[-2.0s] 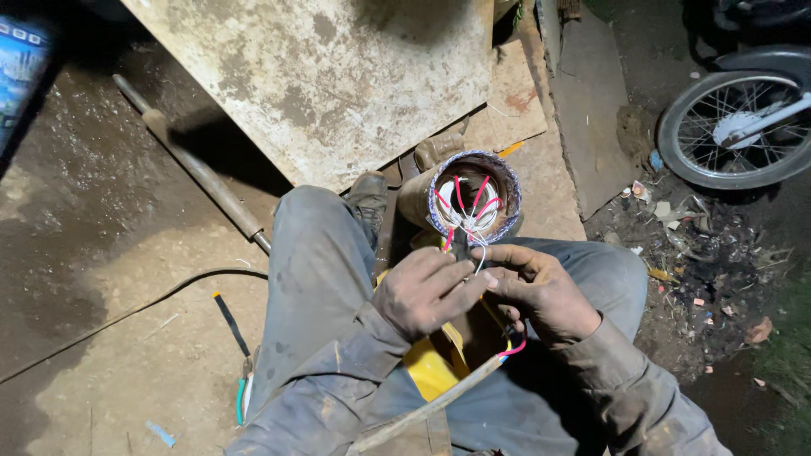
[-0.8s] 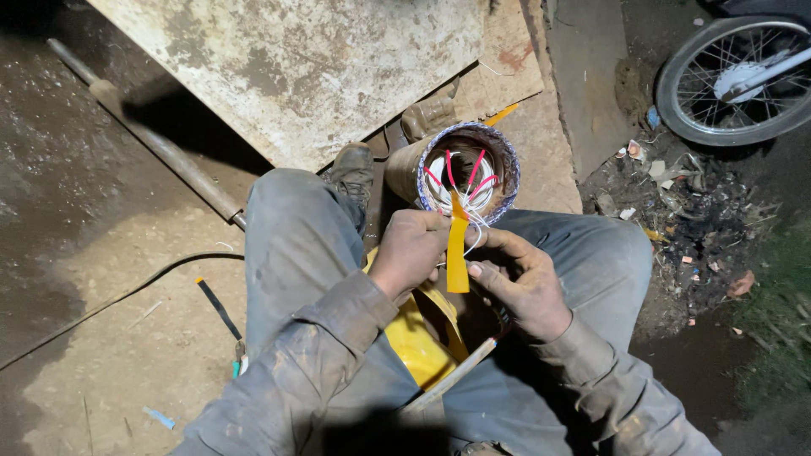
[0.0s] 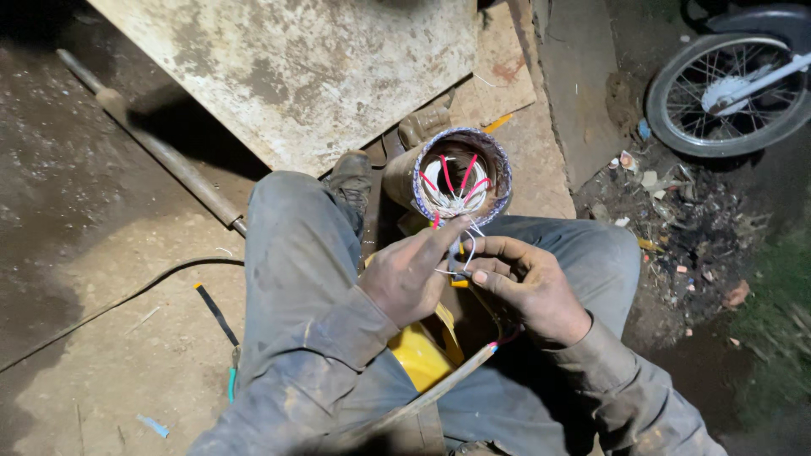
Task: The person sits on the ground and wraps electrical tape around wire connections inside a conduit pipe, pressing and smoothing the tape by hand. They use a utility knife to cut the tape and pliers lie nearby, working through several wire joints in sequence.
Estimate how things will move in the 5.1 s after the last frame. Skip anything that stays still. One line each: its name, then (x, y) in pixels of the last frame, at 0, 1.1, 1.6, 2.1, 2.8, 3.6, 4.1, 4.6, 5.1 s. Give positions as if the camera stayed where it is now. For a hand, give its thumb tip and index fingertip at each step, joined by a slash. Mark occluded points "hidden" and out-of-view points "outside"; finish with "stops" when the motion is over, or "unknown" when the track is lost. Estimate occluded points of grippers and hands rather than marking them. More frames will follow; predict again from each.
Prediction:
strip of yellow-backed electrical tape: (457, 266) (458, 276) (456, 245) (456, 249) (456, 247) (455, 254) (461, 249) (453, 251) (478, 247)
left hand: (442, 269)/(465, 218) (459, 261)/(465, 251) (462, 240)/(448, 224) (455, 243)/(441, 222) (464, 236)/(460, 221) (455, 253)/(463, 204) (451, 241)/(458, 193) (457, 255)/(429, 197) (439, 252)/(482, 224)
right hand: (480, 274)/(471, 247) (476, 276)/(473, 254) (467, 272)/(463, 248) (464, 268)/(464, 242) (477, 265)/(497, 252) (473, 276)/(481, 253) (473, 271)/(488, 242) (473, 265)/(477, 234) (480, 259)/(492, 239)

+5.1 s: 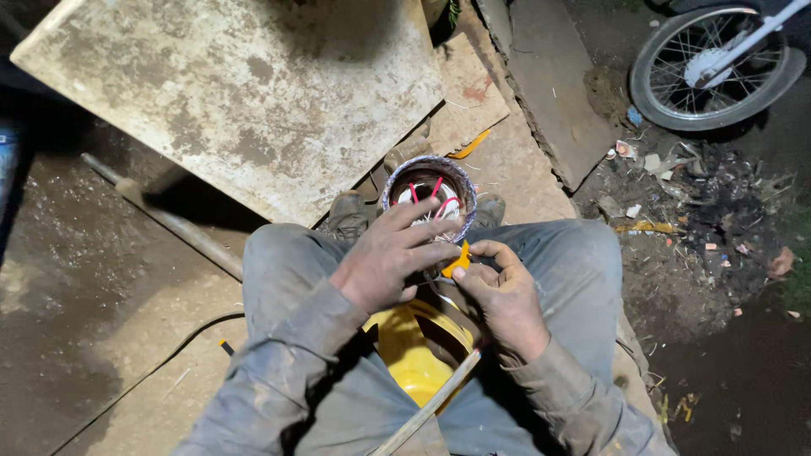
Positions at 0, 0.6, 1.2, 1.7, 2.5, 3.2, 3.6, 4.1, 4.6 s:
strip of yellow-backed electrical tape: (457, 261) (460, 255) (469, 253) (468, 262) (460, 239) (460, 291) (462, 270) (462, 245) (461, 223)
left hand: (417, 273)/(447, 240) (437, 287)/(438, 268) (446, 287)/(451, 270) (460, 270)/(455, 269) (461, 261)/(456, 259) (436, 315)/(455, 299) (445, 362)/(429, 334) (461, 265)/(452, 273) (468, 247)/(461, 253)
right hand: (460, 272)/(471, 251) (464, 270)/(479, 248) (475, 267)/(489, 244) (473, 283)/(481, 272) (473, 273)/(473, 266) (471, 283)/(477, 275) (464, 283)/(467, 275) (475, 278)/(478, 271) (471, 268)/(477, 259)

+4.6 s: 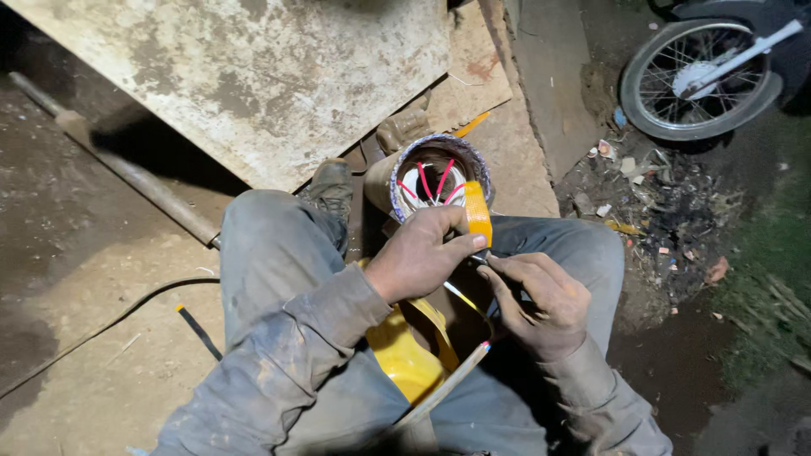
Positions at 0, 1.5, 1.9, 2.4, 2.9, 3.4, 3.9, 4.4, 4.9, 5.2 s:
strip of yellow-backed electrical tape: (476, 215) (480, 254) (480, 253) (477, 248) (476, 235) (469, 212) (460, 204) (437, 231) (449, 296) (459, 311)
grey cable with spliced coloured wires: (485, 346) (485, 347) (480, 347) (480, 346) (475, 350) (480, 343) (483, 349) (478, 355) (477, 360) (479, 363)
left hand: (482, 243)/(471, 247) (461, 252)/(452, 253) (485, 273)/(467, 255) (484, 284)/(468, 264) (473, 284)/(483, 267) (474, 248)/(478, 241) (467, 225)/(469, 221) (441, 231)/(448, 219) (446, 310)/(477, 290) (460, 314)/(493, 286)
right hand: (485, 267)/(495, 259) (495, 273)/(495, 265) (488, 266)/(499, 266) (491, 269)/(497, 268) (490, 275)/(496, 274) (480, 261)/(486, 250) (495, 253)/(495, 243) (507, 264)/(488, 253) (493, 297)/(487, 277) (481, 313)/(479, 302)

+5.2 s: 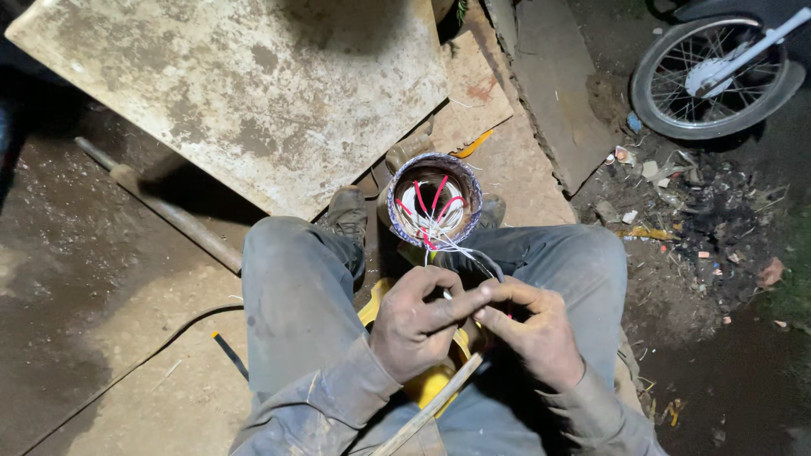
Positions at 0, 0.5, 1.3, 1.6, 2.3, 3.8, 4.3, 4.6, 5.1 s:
strip of yellow-backed electrical tape: (456, 310) (461, 319) (447, 280) (455, 298) (461, 299) (463, 297) (461, 310) (456, 304) (456, 294)
left hand: (455, 311)/(480, 281) (460, 308)/(458, 296) (446, 278)/(442, 260) (454, 277)/(432, 266) (461, 285)/(437, 272) (463, 293)/(470, 285) (460, 303)/(463, 301) (453, 299)/(453, 297) (450, 292)/(452, 287)
right hand: (481, 312)/(478, 303) (478, 309)/(476, 297) (488, 273)/(479, 264) (482, 274)/(474, 268) (489, 276)/(478, 271) (489, 284)/(478, 274) (483, 285)/(476, 283) (480, 285)/(472, 283) (480, 278)/(471, 279)

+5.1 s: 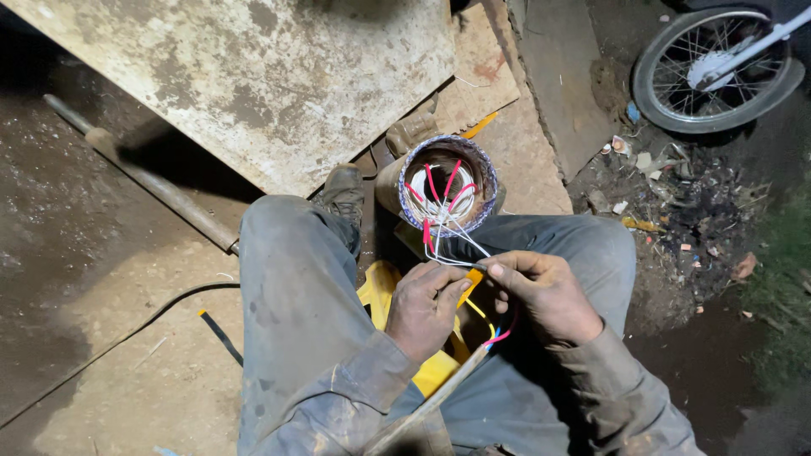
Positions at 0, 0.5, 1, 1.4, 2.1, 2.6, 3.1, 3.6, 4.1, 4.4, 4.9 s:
strip of yellow-backed electrical tape: (469, 285) (474, 288) (462, 259) (456, 247) (480, 281) (481, 263) (482, 245) (466, 227) (465, 268) (446, 247) (441, 214)
grey cable with spliced coloured wires: (485, 347) (488, 347) (487, 345) (485, 344) (492, 349) (492, 349) (486, 343) (466, 344) (492, 328) (492, 329) (482, 331)
left hand: (463, 283)/(465, 277) (462, 292)/(462, 286) (464, 245)/(466, 247) (447, 211)/(448, 229) (473, 273)/(497, 255) (478, 277)/(495, 247) (455, 282)/(475, 258) (442, 238)/(455, 215) (453, 249)/(476, 234) (439, 235)/(457, 223) (441, 204)/(449, 204)
right hand: (493, 270)/(481, 269) (492, 273)/(483, 274) (481, 277)/(485, 260) (492, 291)/(475, 254) (501, 263)/(492, 277) (505, 255)/(496, 270) (505, 237)/(498, 260) (480, 242)/(478, 231) (492, 231)/(472, 231) (487, 236)/(474, 240) (466, 257)/(464, 217)

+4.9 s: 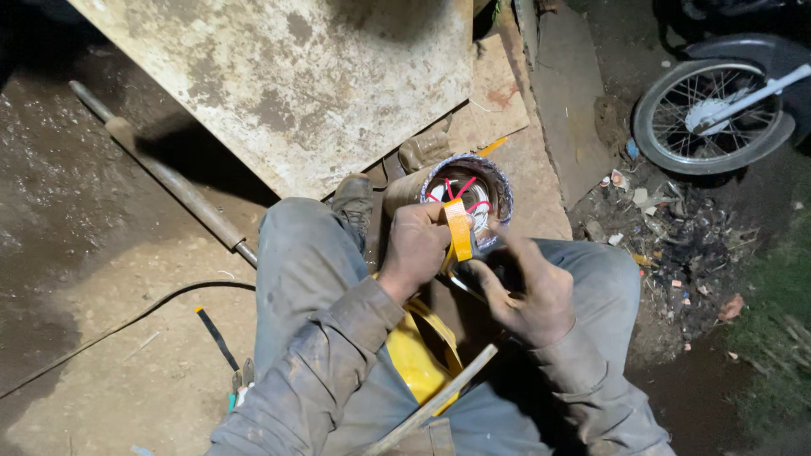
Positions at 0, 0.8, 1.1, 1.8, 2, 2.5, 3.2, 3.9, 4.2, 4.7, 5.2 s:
strip of yellow-backed electrical tape: (459, 231) (481, 270) (484, 289) (462, 234) (455, 233) (485, 272) (470, 231) (461, 223) (473, 239) (462, 241) (451, 257)
grey cable with spliced coloured wires: (492, 348) (502, 355) (501, 355) (490, 351) (490, 364) (500, 354) (487, 363) (488, 369) (499, 356) stops
left hand: (460, 221)/(467, 222) (468, 271)/(498, 238) (469, 273)/(496, 259) (458, 223)/(466, 236) (449, 197)/(457, 200) (470, 272)/(502, 252) (458, 230)/(459, 243) (441, 193)/(447, 218) (458, 273)/(456, 279) (486, 293)/(465, 261) (470, 296)/(450, 291)
right hand: (483, 274)/(485, 236) (500, 264)/(499, 284) (508, 262)/(497, 272) (484, 278)/(475, 247) (485, 279)/(483, 259) (506, 267)/(497, 275) (490, 276)/(493, 244) (490, 287)/(487, 260) (493, 272)/(491, 290) (477, 265)/(484, 288) (468, 265)/(478, 286)

